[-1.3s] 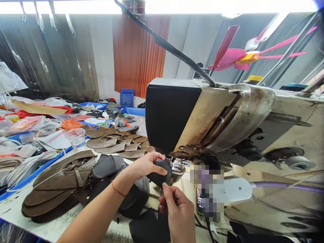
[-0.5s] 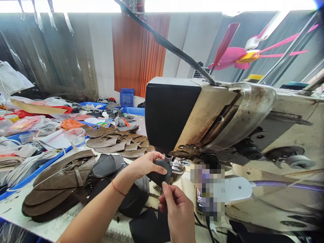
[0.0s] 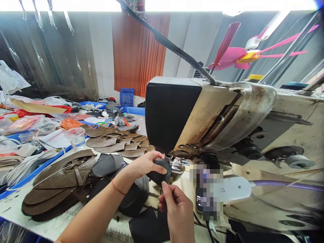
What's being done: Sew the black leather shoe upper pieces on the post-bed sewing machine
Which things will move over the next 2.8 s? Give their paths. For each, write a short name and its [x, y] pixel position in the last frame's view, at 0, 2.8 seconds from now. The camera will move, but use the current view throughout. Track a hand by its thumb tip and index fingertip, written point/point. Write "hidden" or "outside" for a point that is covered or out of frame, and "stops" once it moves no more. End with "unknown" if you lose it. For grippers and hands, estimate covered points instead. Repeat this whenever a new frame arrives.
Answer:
left hand: [167, 174]/[166, 165] [168, 161]/[167, 156]
right hand: [163, 181]/[161, 195] [167, 168]/[165, 179]

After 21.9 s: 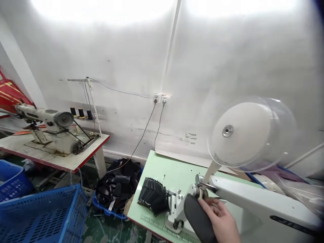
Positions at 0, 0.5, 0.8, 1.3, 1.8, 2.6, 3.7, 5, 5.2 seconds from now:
stack of black leather shoe uppers: [199, 219] [198, 206] [199, 217] outside [198, 213] [194, 202] [193, 202] [200, 206] [196, 201]
right hand: [199, 195]/[200, 197] [200, 184]/[199, 187] [199, 188]/[200, 201] [188, 232]/outside [218, 208]/[213, 205] [212, 194]/[212, 190] [214, 194]/[214, 189] [218, 207]/[218, 207] [215, 200]/[216, 200]

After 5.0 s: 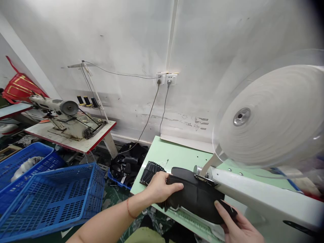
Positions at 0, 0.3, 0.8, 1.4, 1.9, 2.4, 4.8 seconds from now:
stack of black leather shoe uppers: [194, 198] [191, 193] [177, 212] [192, 194] [176, 200] [197, 199] [196, 198]
left hand: [181, 185]/[176, 188] [184, 181]/[182, 184] [183, 191]/[176, 188] [186, 183]/[183, 180] [181, 177]/[179, 181] [181, 187]/[180, 189] [180, 184]/[178, 185]
right hand: [215, 202]/[217, 200] [213, 194]/[215, 193] [200, 210]/[197, 202] [217, 198]/[215, 197] [208, 198]/[203, 197] unknown

